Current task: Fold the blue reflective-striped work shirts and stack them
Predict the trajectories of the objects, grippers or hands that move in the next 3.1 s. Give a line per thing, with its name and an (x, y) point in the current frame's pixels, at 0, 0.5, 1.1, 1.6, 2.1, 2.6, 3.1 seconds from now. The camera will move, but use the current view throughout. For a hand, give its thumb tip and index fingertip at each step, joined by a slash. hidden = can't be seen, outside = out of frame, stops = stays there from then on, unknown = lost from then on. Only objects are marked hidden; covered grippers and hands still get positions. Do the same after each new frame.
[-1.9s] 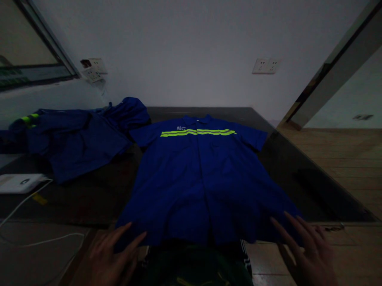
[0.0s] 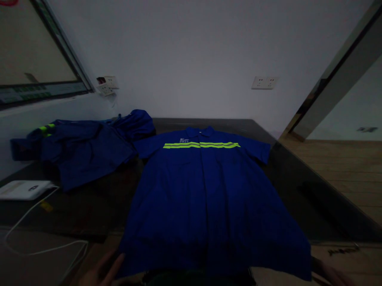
blue short-sleeved work shirt with reflective stripes: hidden (205, 194) (203, 166) (202, 186) (198, 176) stops

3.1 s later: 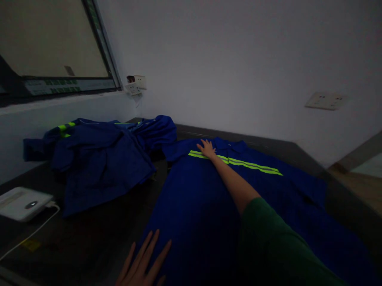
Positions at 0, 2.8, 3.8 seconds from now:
right hand: (198, 146)/(201, 141) outside outside

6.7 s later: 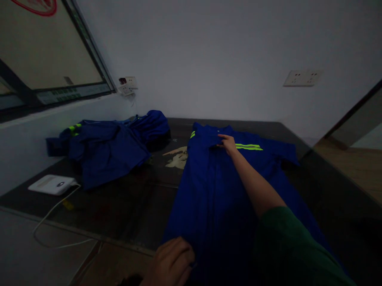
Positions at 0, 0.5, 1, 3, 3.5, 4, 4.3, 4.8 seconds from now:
blue short-sleeved work shirt with reflective stripes: (236, 195) (237, 195) (234, 196) (231, 186) (231, 189) (234, 193) stops
left hand: (187, 261)/(194, 264) (173, 263)/(173, 242) (164, 264)/(169, 231) unknown
right hand: (222, 142)/(218, 134) (223, 148)/(224, 143) (224, 149)/(224, 143) (190, 142)/(191, 139) (189, 142)/(190, 138) (209, 158)/(209, 154) (203, 180)/(200, 170) (202, 225)/(197, 221)

